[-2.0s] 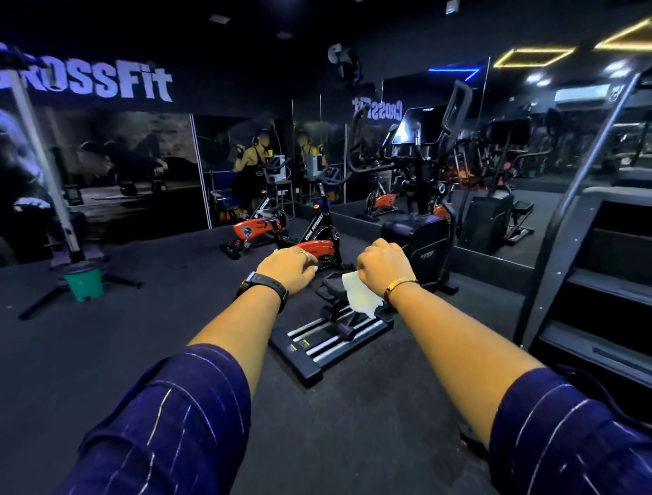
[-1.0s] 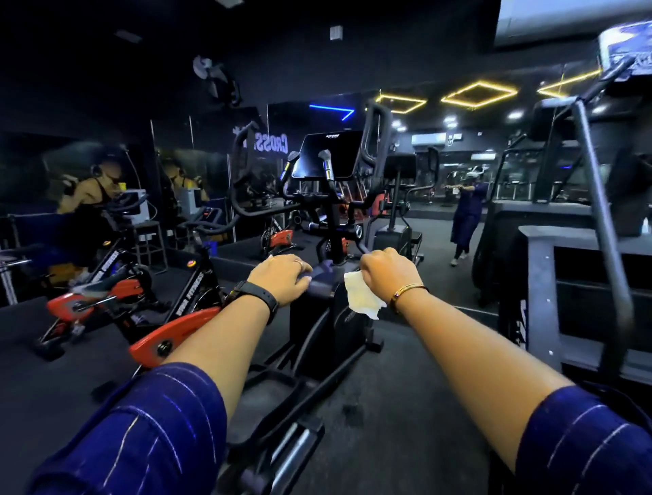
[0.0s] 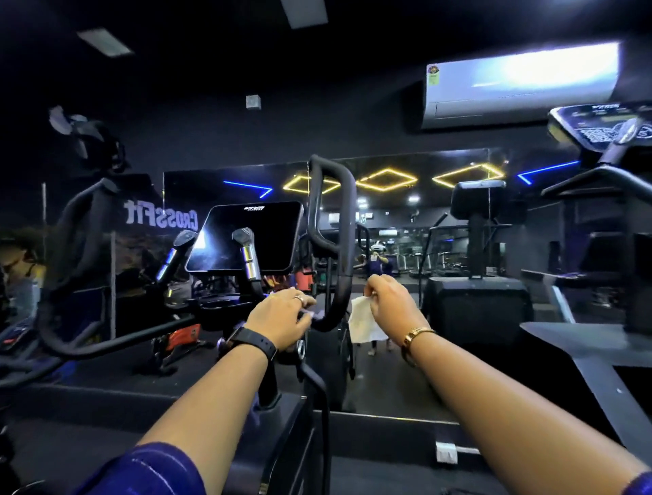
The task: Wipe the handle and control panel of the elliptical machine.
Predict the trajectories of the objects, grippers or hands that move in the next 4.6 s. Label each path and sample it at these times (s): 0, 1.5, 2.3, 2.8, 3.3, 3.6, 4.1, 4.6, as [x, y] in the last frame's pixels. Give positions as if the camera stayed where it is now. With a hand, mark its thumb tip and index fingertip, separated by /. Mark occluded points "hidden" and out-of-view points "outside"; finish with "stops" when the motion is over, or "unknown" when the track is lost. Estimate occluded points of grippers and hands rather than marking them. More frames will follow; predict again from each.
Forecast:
white cleaning wipe: [364, 320] [341, 256] [340, 266] [322, 242] [332, 247] [340, 220] [343, 247] [344, 204]
left hand: [310, 312]/[314, 298] [325, 267]/[322, 246] [324, 268]/[322, 247] [311, 259]/[308, 239] [314, 251]/[309, 230] [328, 244]/[326, 223] [334, 236]/[335, 212] [333, 237]/[339, 217]
right hand: [377, 296]/[368, 296] [338, 277]/[341, 256] [346, 270]/[342, 263] [334, 255]/[326, 248] [340, 254]/[339, 253] [349, 221]/[340, 215] [346, 240]/[343, 239] [349, 206]/[343, 201]

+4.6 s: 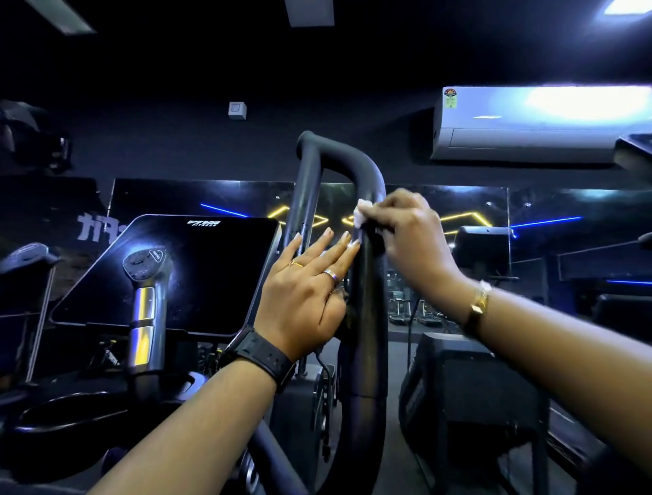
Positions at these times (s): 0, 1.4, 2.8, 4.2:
white cleaning wipe: [362, 212] [340, 160] [379, 295] [374, 226]
left hand: [335, 282]/[351, 239] [355, 295]/[371, 258] [333, 286]/[355, 250] [333, 291]/[360, 258]
right hand: [374, 219]/[362, 207] [349, 152]/[337, 151] [387, 325]/[375, 302] [381, 216]/[371, 209]

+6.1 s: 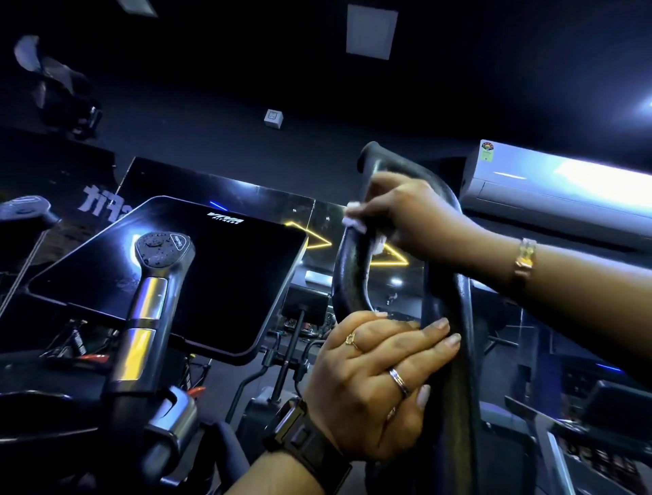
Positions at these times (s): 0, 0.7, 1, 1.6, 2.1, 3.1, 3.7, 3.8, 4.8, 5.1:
white cleaning wipe: [356, 218] [366, 253] [354, 270] [351, 219] [371, 141] [440, 198] [424, 218] [428, 232] [399, 347] [406, 406]
left hand: [426, 370]/[454, 333] [421, 365]/[447, 330] [421, 369]/[447, 332] [402, 316]/[419, 279] [376, 283]/[405, 216] [377, 283]/[388, 217] [416, 369]/[396, 215] [409, 379]/[395, 216] [399, 356]/[398, 228] [412, 313]/[402, 230]
right hand: [361, 227]/[350, 226] [360, 239]/[348, 234] [352, 271]/[336, 268] [368, 212]/[345, 212] [366, 135]/[372, 142] [457, 223]/[435, 207] [445, 225]/[420, 225] [451, 256]/[426, 248] [399, 349]/[383, 348] [440, 418]/[414, 411]

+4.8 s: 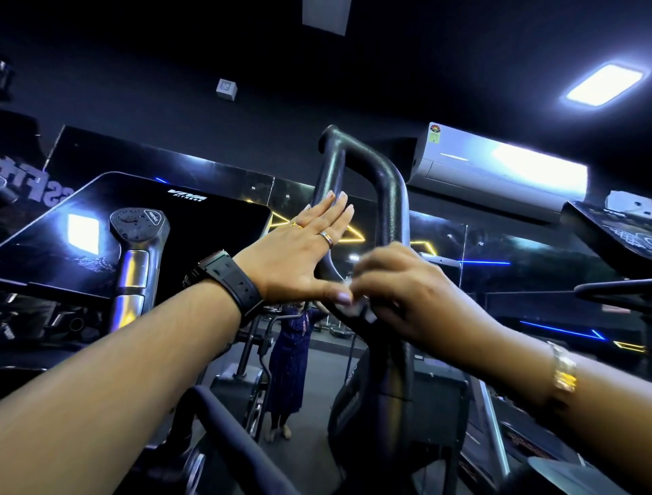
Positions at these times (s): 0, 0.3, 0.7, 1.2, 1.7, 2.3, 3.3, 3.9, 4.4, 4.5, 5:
white cleaning wipe: [357, 296] [362, 337] [402, 284] outside [415, 414] [402, 322] [389, 262] [390, 374] outside outside [286, 478]
left hand: [356, 298]/[355, 204] [366, 269]/[358, 206] [381, 287]/[397, 249] [403, 315]/[422, 290] [408, 318]/[405, 265] [417, 330]/[414, 274] [400, 284]/[388, 238] [406, 322]/[405, 267] [355, 411]/[388, 337] [355, 411]/[390, 337] [361, 414]/[392, 332]
right hand: [357, 297]/[344, 298] [385, 341]/[368, 340] [427, 305]/[406, 267] [378, 450]/[392, 423] [433, 417]/[438, 383] [409, 326]/[424, 298] [382, 285]/[399, 262] [376, 382]/[394, 367] outside/[311, 478] outside/[308, 478] [304, 493]/[271, 468]

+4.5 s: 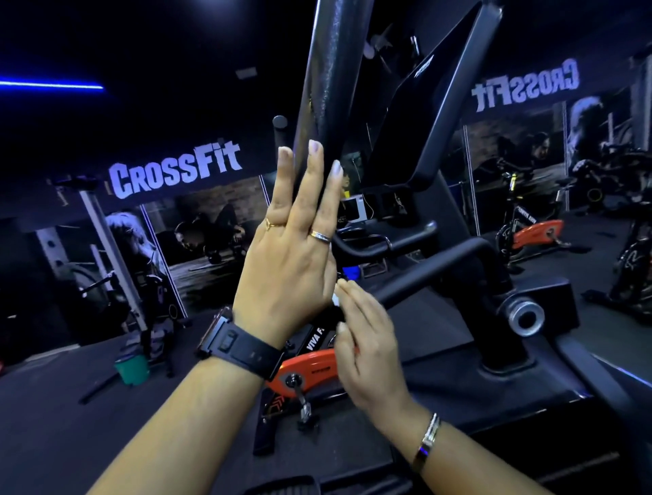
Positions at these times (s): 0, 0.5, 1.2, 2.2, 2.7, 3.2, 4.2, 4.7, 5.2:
white cleaning wipe: [338, 296] [360, 288] [325, 167] hidden hidden outside [337, 135] [419, 154] [445, 82]
left hand: [314, 239]/[325, 166] [307, 240]/[304, 163] [337, 155]/[321, 70] unknown
right hand: [344, 318]/[335, 284] [366, 301]/[360, 280] [338, 170]/[328, 149] unknown

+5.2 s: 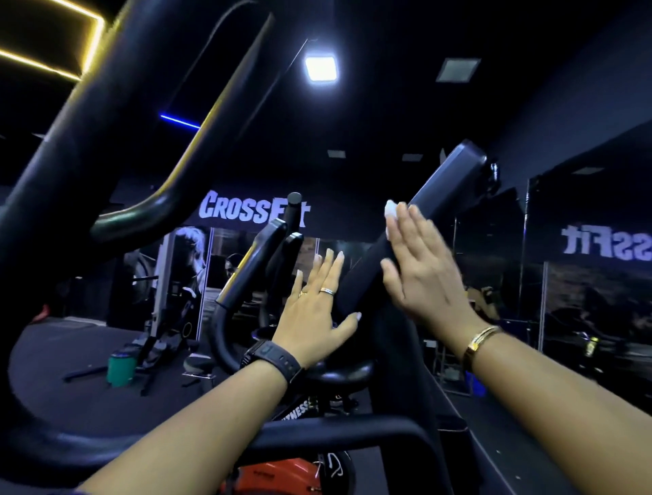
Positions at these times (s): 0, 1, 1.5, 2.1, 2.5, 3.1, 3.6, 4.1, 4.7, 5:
white cleaning wipe: [391, 211] [412, 200] [432, 172] [458, 136] [351, 270] [324, 304] [446, 156] [355, 268] [307, 360] outside
left hand: [359, 312]/[339, 251] [362, 310]/[358, 258] [360, 311]/[349, 254] [356, 299]/[336, 249] [283, 266]/[286, 261] [322, 273]/[306, 258] [358, 310]/[347, 254] [346, 332]/[343, 273] [294, 416]/[292, 368] outside/[217, 458]
right hand: [386, 252]/[396, 212] [426, 234]/[417, 199] [368, 247]/[371, 239] [449, 157]/[455, 132] [359, 306]/[349, 275] [363, 302]/[335, 290] [440, 195]/[450, 158] [374, 310]/[360, 275] [308, 414]/[304, 369] outside/[228, 471]

